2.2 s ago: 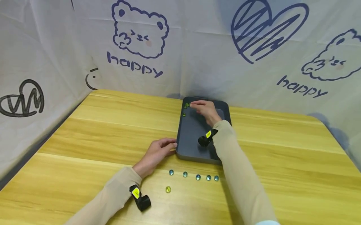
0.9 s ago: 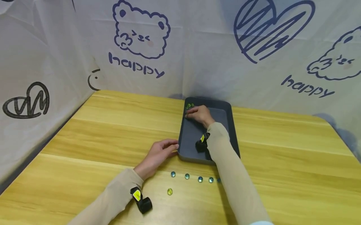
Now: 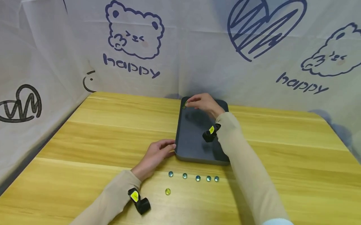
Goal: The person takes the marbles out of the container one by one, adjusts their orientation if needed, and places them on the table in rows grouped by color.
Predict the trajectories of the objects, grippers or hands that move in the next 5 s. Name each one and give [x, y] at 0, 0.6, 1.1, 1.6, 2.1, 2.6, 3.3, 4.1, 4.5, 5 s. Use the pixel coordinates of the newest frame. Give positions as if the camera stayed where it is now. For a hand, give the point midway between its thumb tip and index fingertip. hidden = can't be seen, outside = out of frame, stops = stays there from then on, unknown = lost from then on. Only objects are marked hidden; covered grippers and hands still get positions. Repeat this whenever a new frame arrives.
yellow glass marble: [187, 104] [193, 101] [194, 108] [192, 115] [192, 125] [188, 151] [186, 196] [184, 194] stops
right hand: [185, 105] [191, 101] [191, 108] [190, 115] [189, 124] [185, 150] [183, 190] [179, 191] stops

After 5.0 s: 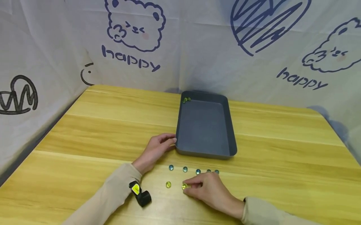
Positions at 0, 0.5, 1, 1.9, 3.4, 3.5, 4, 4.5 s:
right hand: [180, 183] [180, 183] [185, 178] [204, 129] [205, 95] [205, 93] [198, 97] [190, 100]

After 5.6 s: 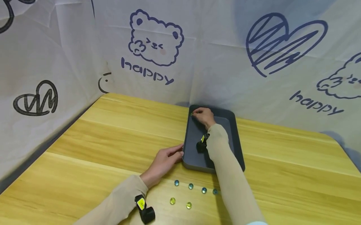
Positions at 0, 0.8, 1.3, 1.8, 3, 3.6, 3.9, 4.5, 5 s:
yellow glass marble: [192, 114] [191, 116] [192, 115] [195, 112] [209, 112] [220, 119] [223, 123] [228, 131] [231, 143]
right hand: [191, 114] [189, 116] [191, 114] [193, 111] [205, 113] [215, 121] [218, 124] [221, 132] [222, 145]

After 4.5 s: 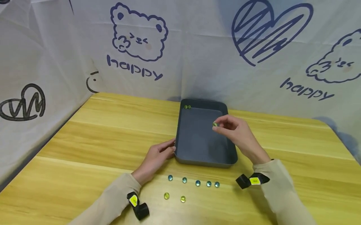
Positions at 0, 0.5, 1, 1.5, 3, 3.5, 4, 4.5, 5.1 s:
yellow glass marble: [215, 125] [217, 137] [203, 164] [199, 183] [200, 202] stops
right hand: [211, 126] [211, 138] [199, 162] [195, 179] [193, 200] stops

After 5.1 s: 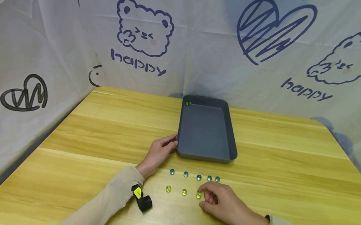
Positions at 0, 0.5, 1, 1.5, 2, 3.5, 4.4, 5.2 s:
right hand: [195, 194] [196, 193] [200, 195] [210, 185] [209, 153] [201, 103] [190, 104] [189, 105]

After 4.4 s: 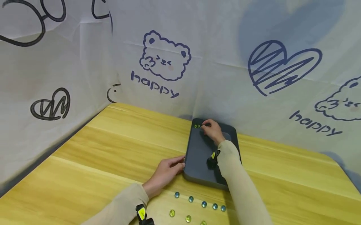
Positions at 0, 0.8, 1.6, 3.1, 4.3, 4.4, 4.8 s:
yellow glass marble: [199, 126] [199, 126] [198, 127] [195, 128] [202, 120] [204, 119] [209, 116]
right hand: [199, 125] [198, 125] [196, 126] [193, 129] [199, 120] [201, 119] [204, 116]

